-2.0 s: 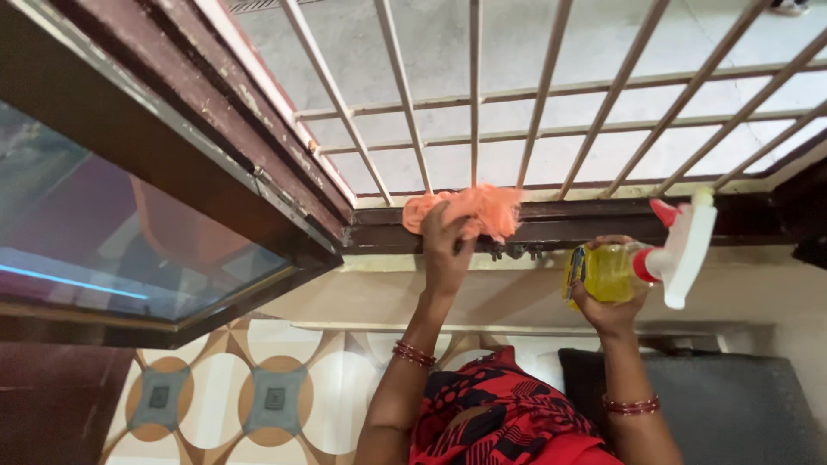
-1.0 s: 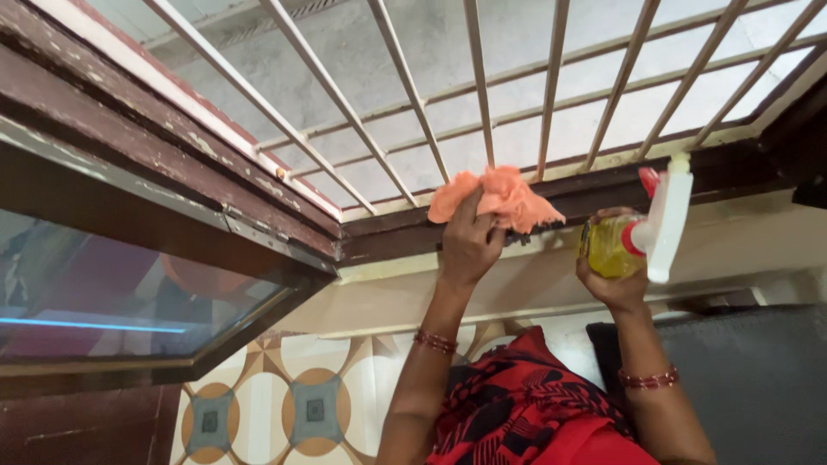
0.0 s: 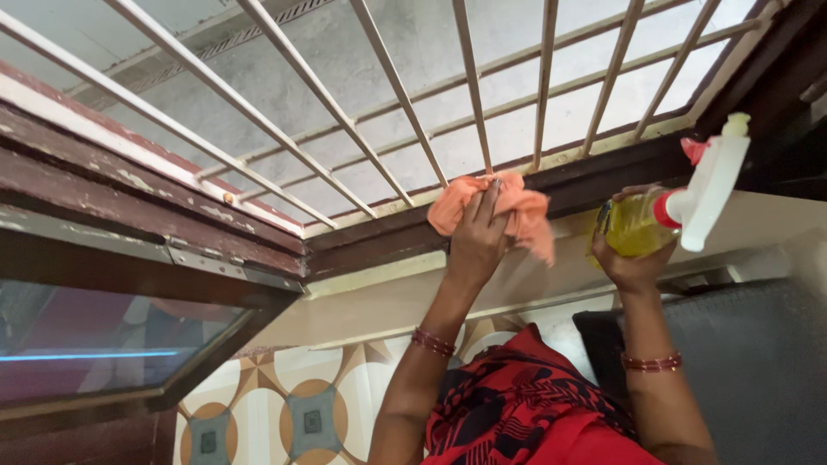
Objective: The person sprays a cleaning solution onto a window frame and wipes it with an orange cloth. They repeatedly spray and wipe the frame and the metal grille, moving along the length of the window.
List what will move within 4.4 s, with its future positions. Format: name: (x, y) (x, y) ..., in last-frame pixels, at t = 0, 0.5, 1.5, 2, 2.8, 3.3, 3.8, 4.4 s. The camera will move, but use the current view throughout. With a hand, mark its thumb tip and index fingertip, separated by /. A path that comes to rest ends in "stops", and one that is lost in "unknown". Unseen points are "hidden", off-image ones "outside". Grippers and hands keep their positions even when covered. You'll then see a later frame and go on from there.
orange cloth: (498, 209) (564, 88) (619, 64) (573, 167) (662, 104) (611, 145) (601, 45) (549, 71)
spray bottle of yellow cleaner: (653, 216) (718, 202) (691, 216) (688, 218) (690, 213) (689, 216) (695, 220) (696, 219)
left hand: (505, 230)/(506, 203) (546, 110)/(558, 88) (622, 91)/(635, 49) (574, 194)/(589, 160) (656, 127)/(672, 101) (600, 166)/(612, 134) (593, 97)/(614, 60) (541, 115)/(542, 87)
right hand: (597, 234)/(652, 189) (640, 222)/(700, 184) (629, 232)/(695, 193) (626, 230)/(687, 190) (628, 228)/(687, 189) (628, 226)/(689, 191) stops

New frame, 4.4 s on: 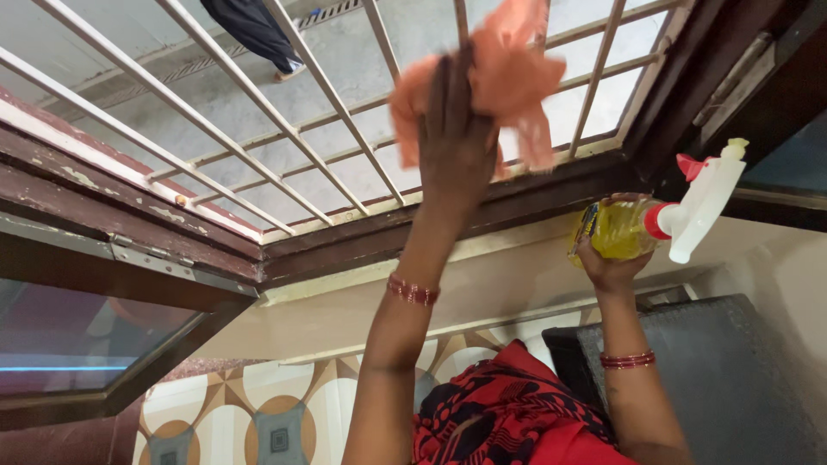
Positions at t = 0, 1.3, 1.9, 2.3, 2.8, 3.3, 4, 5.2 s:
orange cloth: (491, 84) (399, 93) (409, 160) (386, 111) (390, 213) (321, 158) (277, 165) (233, 165)
spray bottle of yellow cleaner: (640, 225) (602, 221) (596, 219) (605, 224) (545, 248) (462, 239) (464, 240) (482, 243)
left hand: (487, 124)/(484, 99) (408, 112)/(406, 79) (410, 194)/(389, 166) (390, 144)/(389, 132) (386, 224)/(378, 214) (328, 157)/(323, 148) (281, 178)/(250, 161) (242, 177)/(230, 169)
right hand: (584, 234)/(637, 197) (550, 245)/(603, 202) (553, 243)/(604, 204) (555, 245)/(610, 209) (494, 273)/(530, 222) (437, 276)/(448, 229) (443, 273)/(464, 223) (450, 277)/(466, 223)

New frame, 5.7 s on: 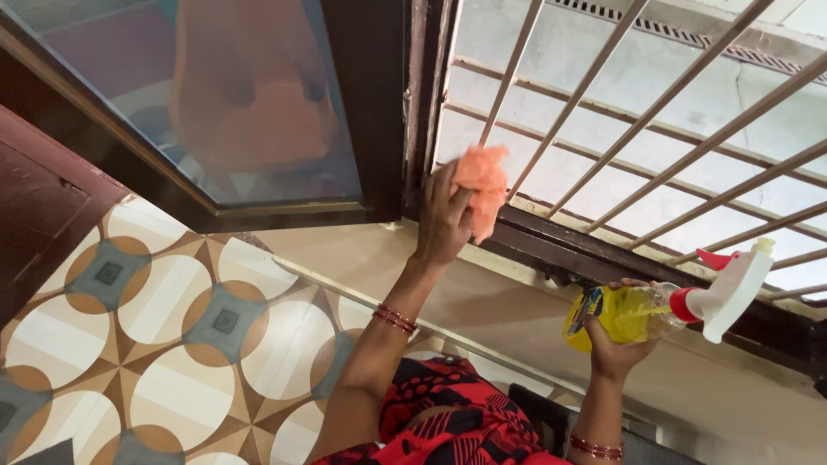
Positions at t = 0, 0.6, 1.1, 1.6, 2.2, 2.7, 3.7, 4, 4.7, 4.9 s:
orange cloth: (479, 185) (488, 129) (468, 164) (460, 160) (487, 194) (490, 236) (560, 253) (585, 231) (612, 258) (627, 249)
spray bottle of yellow cleaner: (653, 310) (653, 314) (651, 315) (648, 321) (648, 323) (645, 324) (644, 326) (642, 331) (695, 341) (691, 338)
left hand: (472, 199)/(477, 183) (484, 156)/(491, 145) (465, 196)/(454, 160) (483, 186)/(463, 156) (525, 219)/(502, 172) (515, 273)/(520, 232) (544, 286)/(574, 250) (611, 252)/(603, 213) (606, 275)/(623, 234) (633, 268)/(648, 233)
right hand: (590, 315)/(653, 285) (590, 314)/(653, 285) (592, 317)/(654, 286) (590, 318)/(651, 290) (591, 322)/(652, 293) (590, 320)/(643, 292) (589, 321)/(644, 294) (587, 325)/(644, 298) (633, 330)/(696, 312) (630, 329)/(687, 309)

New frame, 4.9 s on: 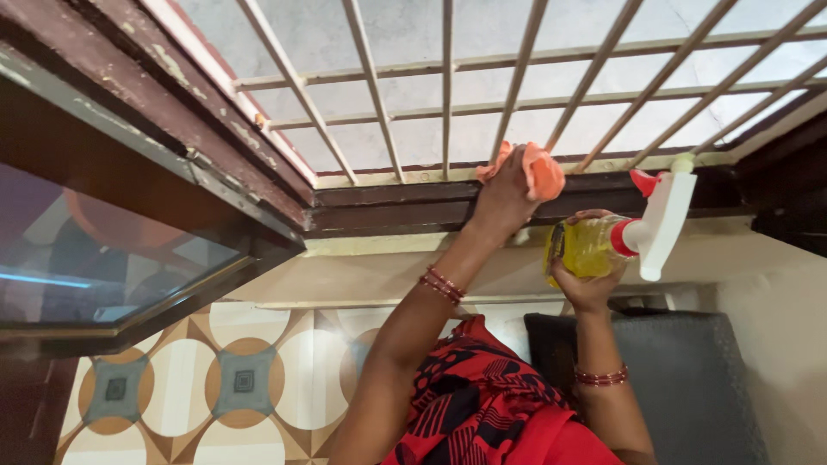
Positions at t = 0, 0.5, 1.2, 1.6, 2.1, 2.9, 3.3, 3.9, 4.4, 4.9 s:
orange cloth: (529, 172) (532, 205) (554, 197) (600, 188) (602, 177) (592, 171) (588, 171) (640, 184) (624, 178) (698, 149)
spray bottle of yellow cleaner: (607, 243) (637, 238) (643, 244) (655, 253) (620, 239) (560, 225) (529, 225) (536, 226) (545, 226) (561, 235)
left hand: (541, 188)/(539, 150) (532, 230)/(547, 199) (554, 233)/(562, 182) (607, 214)/(612, 160) (598, 207)/(611, 159) (585, 245)/(575, 200) (548, 242)/(533, 189) (554, 246)/(539, 188) (560, 245)/(552, 194) (587, 257)/(571, 210)
right hand: (553, 256)/(593, 216) (574, 252)/(631, 210) (580, 256)/(643, 215) (589, 261)/(646, 226) (567, 261)/(601, 220) (562, 258)/(578, 198) (561, 196)/(588, 169) (614, 203)/(643, 173) (580, 200)/(620, 163) (666, 154)/(684, 142)

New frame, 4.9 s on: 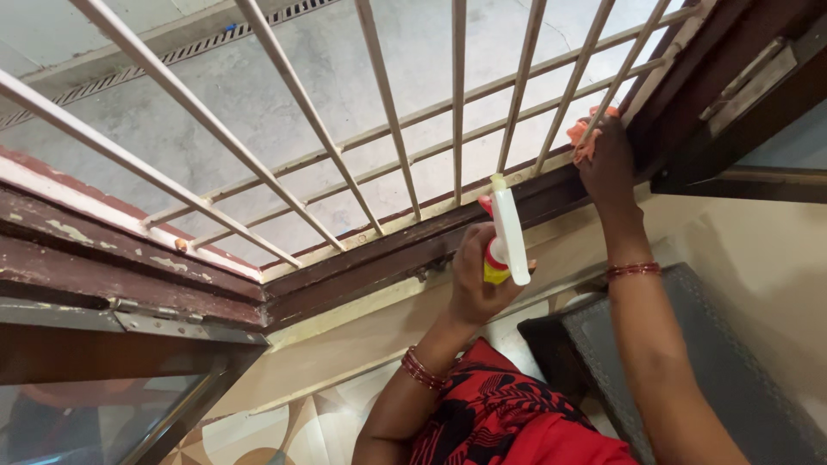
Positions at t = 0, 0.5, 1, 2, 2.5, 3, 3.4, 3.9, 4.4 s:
orange cloth: (592, 133) (565, 191) (609, 172) (519, 178) (473, 212) (440, 238) (417, 249) (330, 278) (286, 310)
spray bottle of yellow cleaner: (500, 253) (466, 264) (476, 273) (354, 308) (343, 316) (344, 334) (278, 378) (288, 377) (305, 361)
left hand: (532, 264)/(499, 228) (490, 259)/(477, 238) (499, 272)/(484, 244) (372, 298)/(354, 282) (358, 308)/(336, 293) (359, 318)/(341, 306) (295, 356)/(262, 355) (315, 359)/(271, 352) (334, 360)/(286, 343)
right hand: (575, 139)/(585, 124) (547, 204)/(551, 188) (593, 195)/(609, 168) (506, 188)/(507, 164) (475, 221)/(471, 193) (459, 246)/(439, 223) (433, 251)/(420, 227) (353, 281)/(342, 240) (340, 294)/(313, 273)

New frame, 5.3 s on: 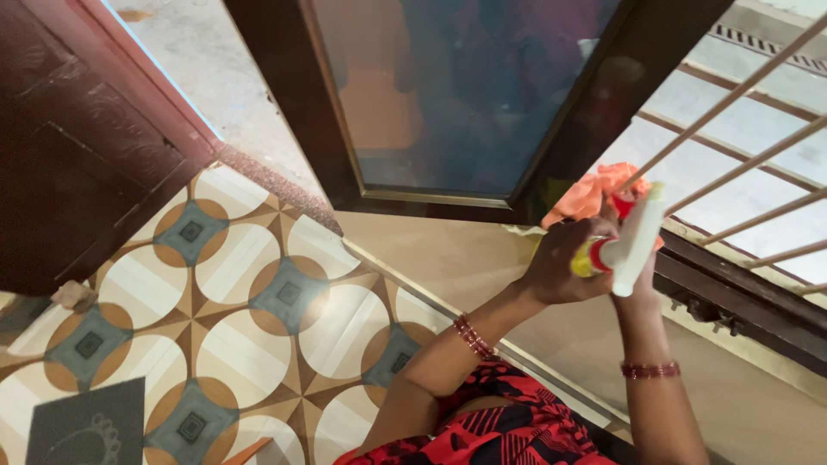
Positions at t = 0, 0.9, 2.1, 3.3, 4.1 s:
orange cloth: (597, 198) (599, 214) (779, 123) (817, 162) outside
spray bottle of yellow cleaner: (607, 253) (567, 267) (575, 270) (575, 272) (568, 265)
left hand: (620, 272)/(611, 234) (594, 272)/(587, 243) (602, 280)/(597, 258) (601, 281)/(599, 246) (598, 272)/(592, 243)
right hand: (615, 211)/(628, 183) (606, 248)/(594, 214) (749, 160)/(792, 110) (776, 172)/(805, 145) outside

